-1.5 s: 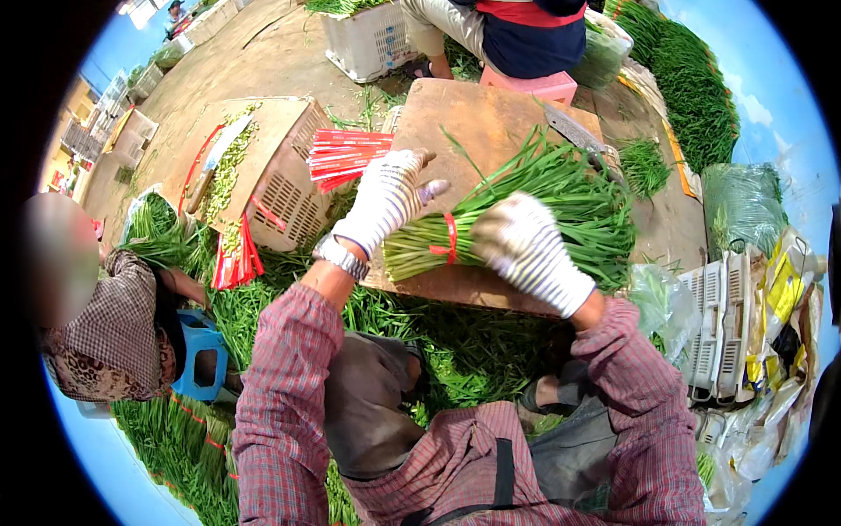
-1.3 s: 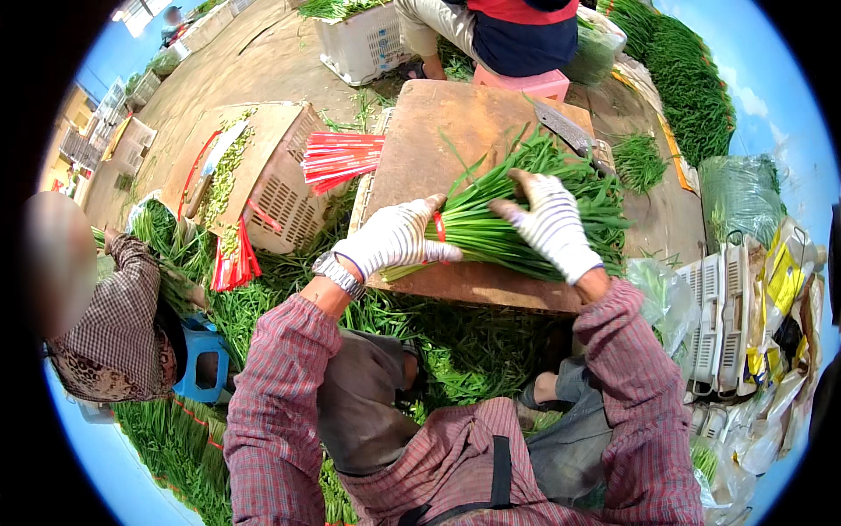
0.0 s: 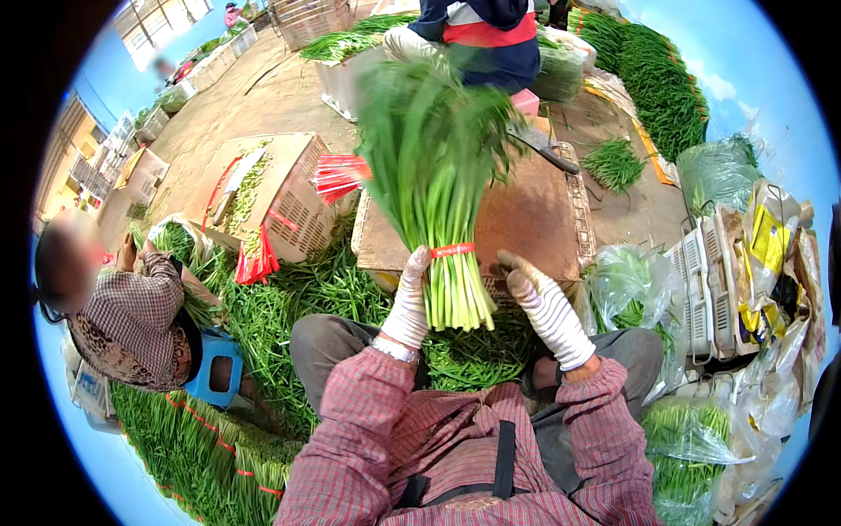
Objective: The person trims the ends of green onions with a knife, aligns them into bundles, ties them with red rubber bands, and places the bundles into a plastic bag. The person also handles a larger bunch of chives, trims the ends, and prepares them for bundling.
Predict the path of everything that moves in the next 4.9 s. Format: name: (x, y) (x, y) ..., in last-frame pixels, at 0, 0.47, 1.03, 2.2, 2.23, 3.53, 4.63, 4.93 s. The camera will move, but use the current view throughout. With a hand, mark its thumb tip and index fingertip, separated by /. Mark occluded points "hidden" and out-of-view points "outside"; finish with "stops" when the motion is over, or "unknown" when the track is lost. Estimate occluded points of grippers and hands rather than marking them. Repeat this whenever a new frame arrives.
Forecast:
green onion bundle with red band: (438, 191) (410, 212) (409, 201) (388, 207) (387, 207) (381, 220) (375, 220) (384, 227)
cleaver knife: (540, 145) (540, 145) (540, 145) (530, 148) (535, 147) (481, 209) (472, 200) (531, 157)
left hand: (418, 249)/(463, 250) (448, 213)/(466, 216) (456, 244)/(478, 188) (439, 226)/(437, 173) (441, 228)/(439, 172) (451, 227)/(445, 199) (442, 236)/(440, 204) (398, 247)/(391, 208)
right hand: (513, 279)/(503, 259) (500, 242)/(513, 221) (529, 175)/(545, 172) (543, 171)/(547, 151) (544, 172)/(549, 153) (491, 243)/(504, 239) (481, 224)/(490, 235) (544, 189)/(557, 190)

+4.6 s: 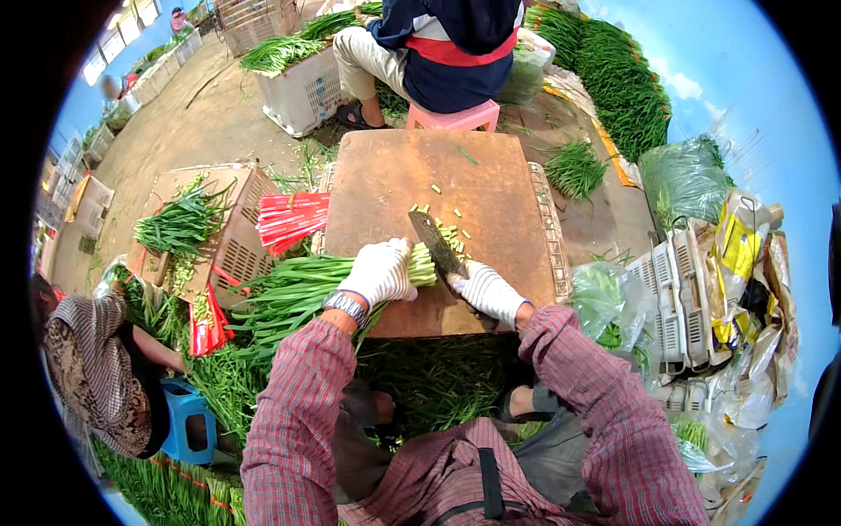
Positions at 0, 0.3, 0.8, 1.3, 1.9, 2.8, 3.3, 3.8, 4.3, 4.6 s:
green onion bundle with red band: (331, 283) (336, 314) (296, 324) (304, 342) (376, 367) (447, 380) (436, 387) (423, 378) (355, 414) (292, 468)
cleaver knife: (439, 250) (502, 192) (508, 163) stops
pile of cut stem ends: (449, 234) (449, 234) (449, 234) (447, 343) hidden hidden hidden hidden hidden hidden
left hand: (408, 291)/(401, 252) (363, 321)/(348, 274) (330, 323)/(301, 273) (332, 358)/(296, 299) (397, 404)/(362, 332) (433, 413)/(421, 400) (483, 448)/(398, 363) (470, 463)/(414, 382) (316, 514)/(319, 466) outside/(277, 509)
right hand: (450, 276)/(460, 285) (518, 227)/(530, 224) (469, 177)/(458, 166) (432, 340)/(414, 335) (420, 404)/(408, 318) (463, 415)/(461, 344) (444, 439)/(460, 355) (427, 455)/(460, 359) (388, 512)/(362, 433) outside/(270, 505)

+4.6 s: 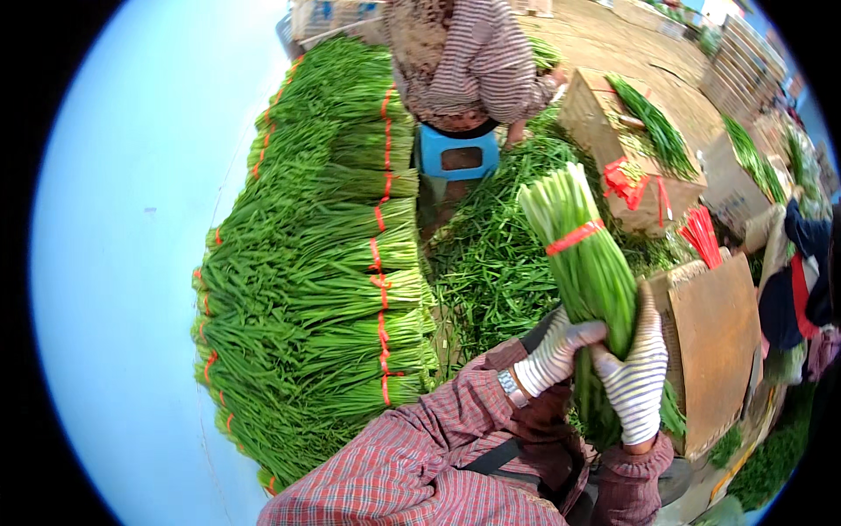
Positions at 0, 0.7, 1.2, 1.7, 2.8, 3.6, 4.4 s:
green onion bundle with red band: (591, 289) (335, 208) (283, 221) (279, 227) hidden hidden hidden
left hand: (603, 326)/(617, 288) (305, 206)/(309, 188) (230, 197)/(248, 193) (386, 195)/(374, 189) (675, 231)/(674, 216) (685, 218)/(691, 209) (709, 223)/(710, 218)
right hand: (605, 347)/(650, 286) (600, 340)/(601, 301) (659, 335)/(661, 310) (623, 389)/(626, 372) (658, 399)/(660, 389) (628, 410)/(634, 398) (717, 266)/(723, 259)

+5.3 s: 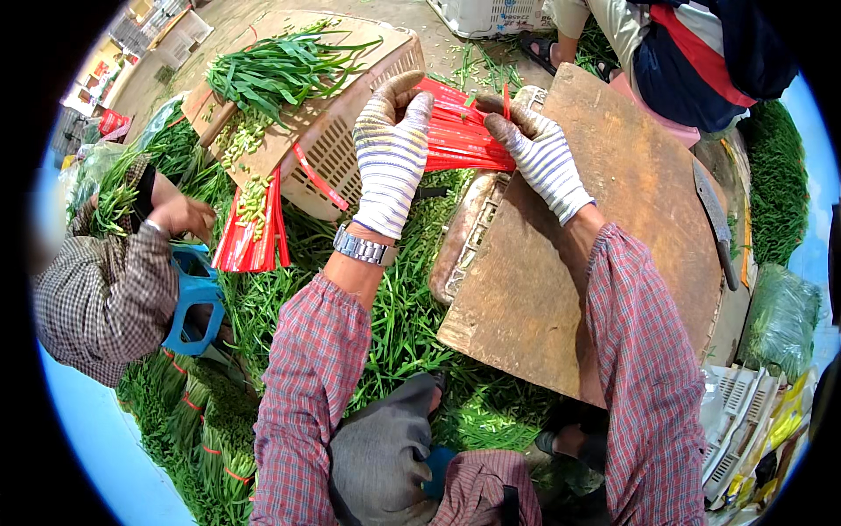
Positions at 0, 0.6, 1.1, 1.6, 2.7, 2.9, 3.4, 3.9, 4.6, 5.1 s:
red tie strip: (460, 100) (482, 95) (476, 100) (528, 86) (467, 315) (518, 389) (530, 384) (508, 253) (601, 258) (601, 258)
clear plastic bag of greens: (683, 406) (683, 406) (683, 406) (683, 406) (683, 406) (683, 406) (683, 406) (683, 406) (674, 434) (645, 413)
left hand: (428, 96)/(421, 76) (492, 112)/(483, 100) (493, 112)/(474, 113) (526, 114)/(504, 103) (406, 203)/(400, 240) (503, 303)/(470, 283) (543, 267)/(516, 253) (567, 162)/(540, 147) (678, 338)/(695, 318) (666, 406)/(676, 387)
right hand: (487, 119)/(480, 103) (485, 125)/(483, 101) (502, 115)/(496, 107) (525, 127)/(515, 113) (501, 430)/(507, 382) (540, 503)/(542, 497) (537, 500)/(534, 481) (552, 411)/(561, 383) (645, 491)/(641, 487) (713, 362)/(720, 349)

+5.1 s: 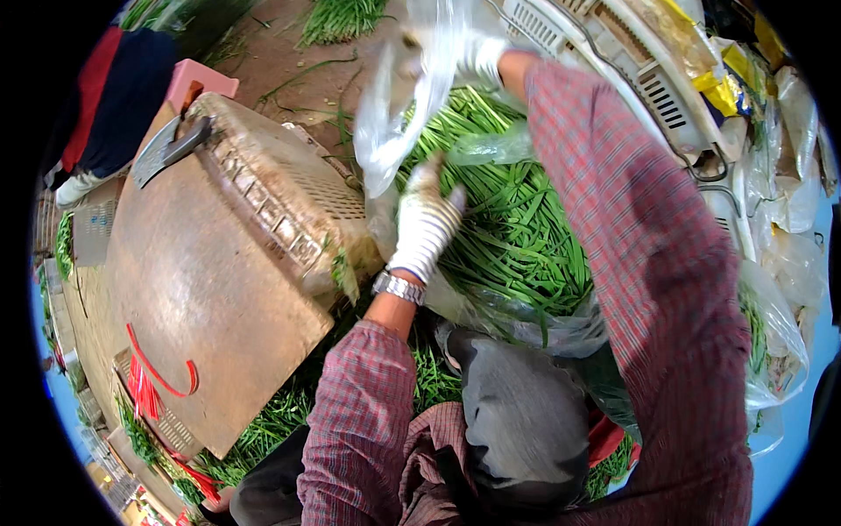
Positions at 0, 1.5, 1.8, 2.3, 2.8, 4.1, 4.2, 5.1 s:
loose bunch of green onions: (489, 204) (456, 213) (472, 191) (476, 189) (461, 226) (456, 225) (455, 225) (470, 245)
clear plastic bag of greens: (486, 197) (449, 178) stops
left hand: (460, 186)/(440, 156) (426, 167)/(406, 158) (409, 144)/(409, 148) (465, 164)/(404, 140) (434, 199)/(412, 184) (431, 189)/(414, 176) (429, 189)/(414, 176) (475, 237)/(438, 195)
right hand: (416, 83)/(411, 59) (418, 141)/(417, 118) (439, 138)/(436, 114) (473, 174)/(465, 148) (447, 210)/(429, 170) (438, 202)/(434, 184) (437, 203)/(436, 183) (464, 209)/(434, 202)

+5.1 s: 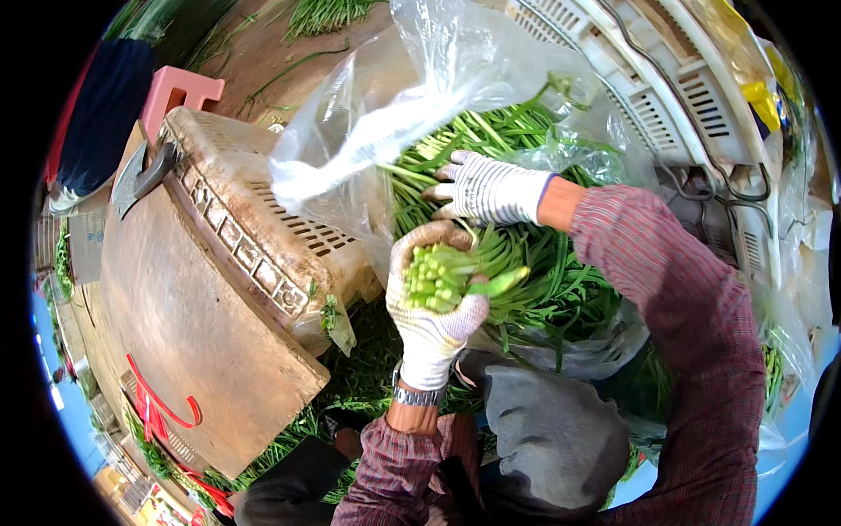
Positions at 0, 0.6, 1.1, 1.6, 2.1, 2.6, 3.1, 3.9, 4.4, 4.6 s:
loose bunch of green onions: (480, 279) (258, 468) (161, 495) (282, 523) (307, 498) hidden hidden hidden hidden hidden
right hand: (471, 219)/(437, 213) (476, 214)/(445, 198) outside (348, 490)/outside (403, 525)/(355, 511) outside/(232, 524) (158, 442)/(122, 389) (157, 486)/(94, 439) (132, 426)/(98, 405) (139, 515)/(107, 478)

